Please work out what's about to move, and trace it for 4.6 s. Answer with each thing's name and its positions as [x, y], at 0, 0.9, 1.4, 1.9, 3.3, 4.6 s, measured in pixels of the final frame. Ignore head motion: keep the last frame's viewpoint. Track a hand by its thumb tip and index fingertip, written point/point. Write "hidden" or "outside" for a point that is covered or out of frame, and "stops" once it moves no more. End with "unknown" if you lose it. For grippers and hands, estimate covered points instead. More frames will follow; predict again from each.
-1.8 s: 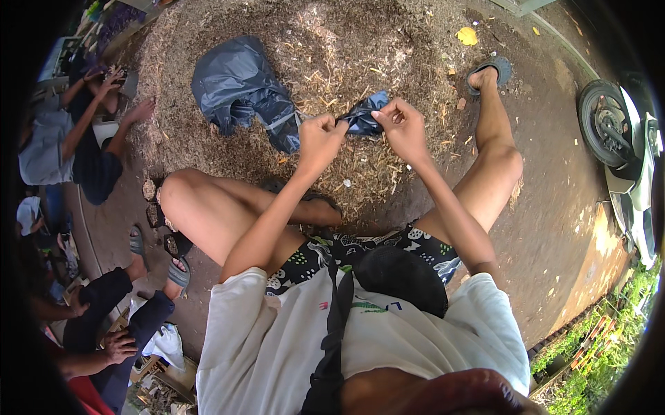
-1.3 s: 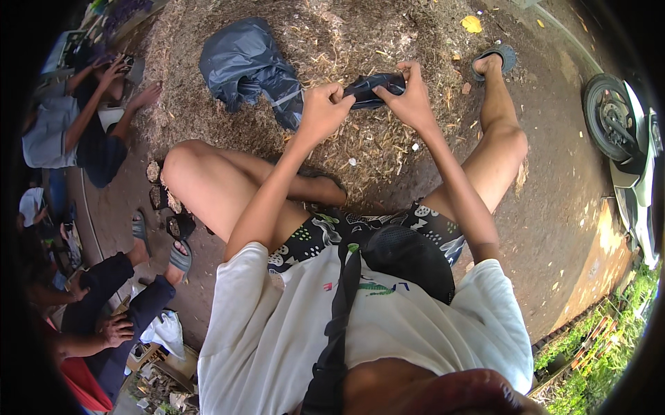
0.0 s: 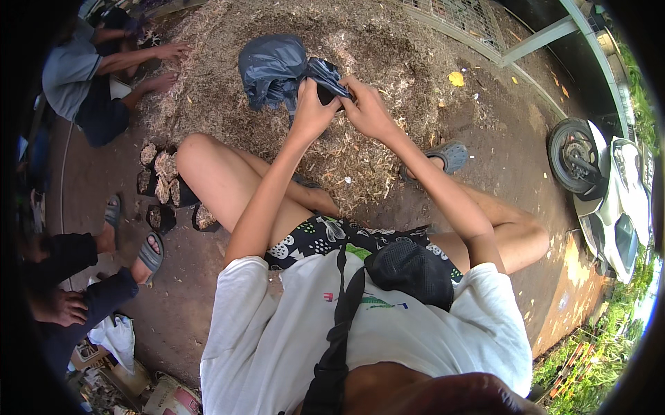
small black plastic planting bag: [325, 81] [385, 149] [415, 135] [419, 139] [373, 110] [443, 113]
left hand: [336, 95]/[327, 79] [392, 166]/[385, 158] [351, 127]/[338, 111] [341, 120]/[346, 108] [375, 111]/[374, 105] [401, 117]/[403, 106]
right hand: [344, 98]/[339, 86] [405, 150]/[395, 143] [437, 147]/[426, 133] [439, 151]/[429, 137] [376, 119]/[375, 101] [448, 125]/[458, 111]

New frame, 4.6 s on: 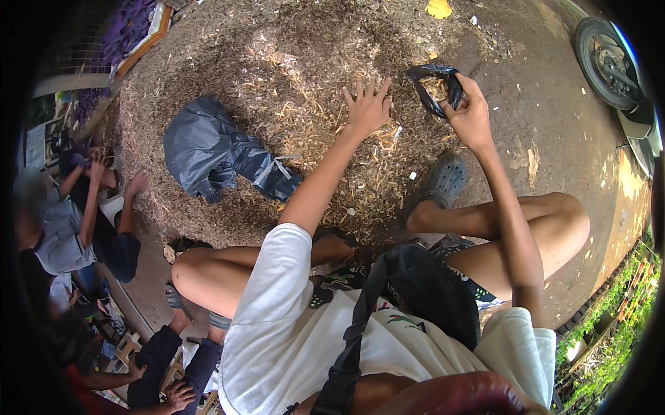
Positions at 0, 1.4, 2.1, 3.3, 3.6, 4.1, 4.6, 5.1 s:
small black plastic planting bag: [435, 89] [349, 112] [352, 120] [378, 106] [349, 115] [353, 116] [360, 119] [396, 111]
left hand: [385, 96]/[382, 79] [322, 98]/[320, 100] [349, 93]/[349, 97] [348, 87]/[336, 77] [300, 93]/[301, 93] [352, 95]/[349, 96] [332, 90]/[319, 82] [373, 116]/[363, 94]
right hand: [448, 106]/[456, 77] [359, 117]/[349, 102] [359, 132]/[353, 103] [384, 118]/[391, 89] [365, 124]/[354, 102] [354, 130]/[361, 97] [361, 135]/[371, 104] [397, 126]/[412, 92]

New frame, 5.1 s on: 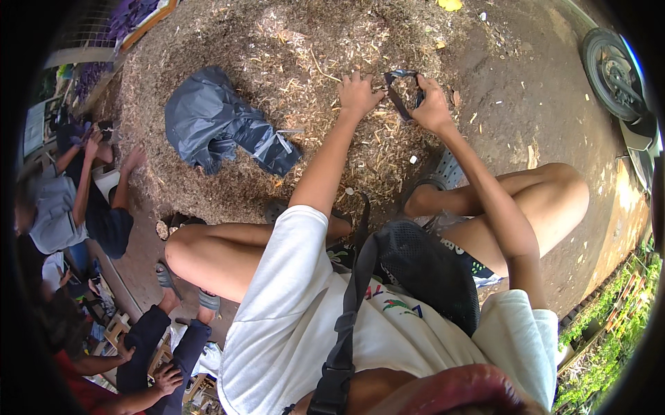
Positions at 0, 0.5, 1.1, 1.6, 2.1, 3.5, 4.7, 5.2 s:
small black plastic planting bag: [403, 93] [361, 95] [367, 93] [361, 99] [366, 91] [362, 88] [374, 86] [369, 75]
left hand: [379, 98]/[371, 76] [313, 70]/[302, 78] [372, 76]/[352, 72] [348, 94]/[345, 103] [350, 90]/[347, 101] [347, 90]/[344, 100] [351, 109]/[330, 98] [372, 124]/[361, 105]
right hand: [404, 108]/[420, 76] [370, 113]/[370, 82] [373, 107]/[369, 75] [375, 90]/[372, 86] [386, 74]/[382, 75] [385, 79]/[383, 79] [397, 75]/[395, 76] [394, 64]/[391, 66]

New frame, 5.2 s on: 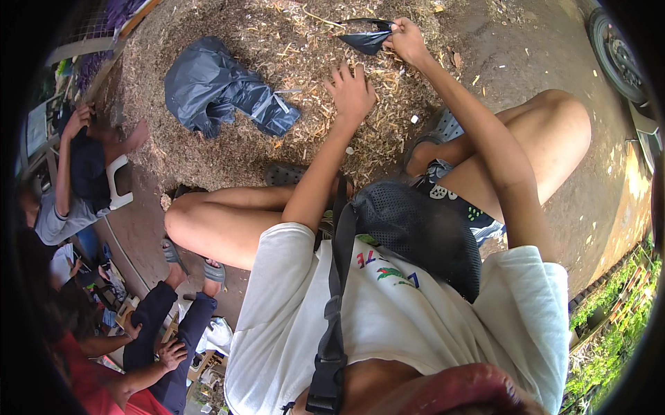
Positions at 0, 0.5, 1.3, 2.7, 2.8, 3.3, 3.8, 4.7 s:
small black plastic planting bag: [366, 36] [367, 10] [366, 46] [374, 54] [370, 54] [369, 57] [365, 60] [360, 63]
left hand: [371, 85]/[359, 66] [378, 86]/[383, 72] [310, 42]/[309, 47] [351, 26]/[340, 30] [345, 40]/[337, 48] [342, 48]/[339, 58] [340, 52]/[336, 58] [332, 54]/[335, 63]
right hand: [390, 25]/[388, 28] [397, 2]/[393, 2] [390, 46]/[383, 30] [390, 54]/[382, 32] [386, 53]/[382, 33] [390, 48]/[394, 34] [384, 53]/[384, 45] [387, 44]/[385, 41]

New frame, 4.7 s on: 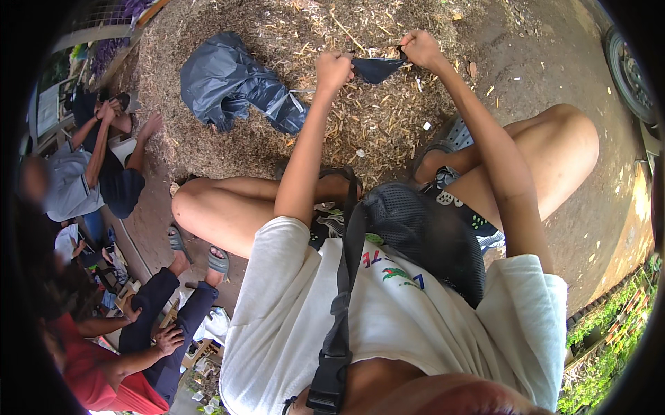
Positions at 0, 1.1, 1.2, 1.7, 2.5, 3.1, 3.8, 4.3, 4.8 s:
small black plastic planting bag: [376, 66] [371, 56] [371, 57] [381, 64] [379, 68] [384, 64] [389, 66] [393, 67] [397, 65]
left hand: [348, 57]/[352, 65] [357, 62]/[363, 53] [357, 62]/[362, 54] [378, 65]/[372, 59] [383, 87]/[388, 80] [389, 93]/[387, 89] [239, 56]/[239, 56] [213, 101]/[196, 105] [215, 103]/[204, 102]
right hand: [404, 49]/[402, 46] [371, 77]/[395, 31] [371, 78]/[395, 32] [378, 83]/[387, 40] [383, 82]/[387, 51] [384, 51]/[396, 50] [408, 61]/[405, 52] [415, 69]/[412, 63] [410, 55]/[417, 60]

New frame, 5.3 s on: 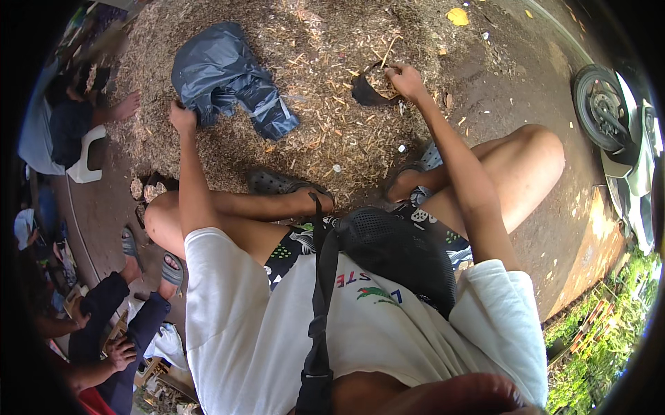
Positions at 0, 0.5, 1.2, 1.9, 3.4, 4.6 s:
thin pale twig: [390, 50] [384, 47] [388, 18] hidden hidden hidden
left hand: [186, 104]/[180, 101] [186, 102]/[176, 103] [185, 101]/[177, 102] [200, 105]/[182, 104] [350, 46]/[366, 58] [367, 89]/[360, 80]
right hand: [385, 71]/[389, 67] [378, 50]/[384, 50] [395, 47]/[404, 49] [389, 72]/[390, 78] [377, 84]/[378, 79] [395, 84]/[394, 85]

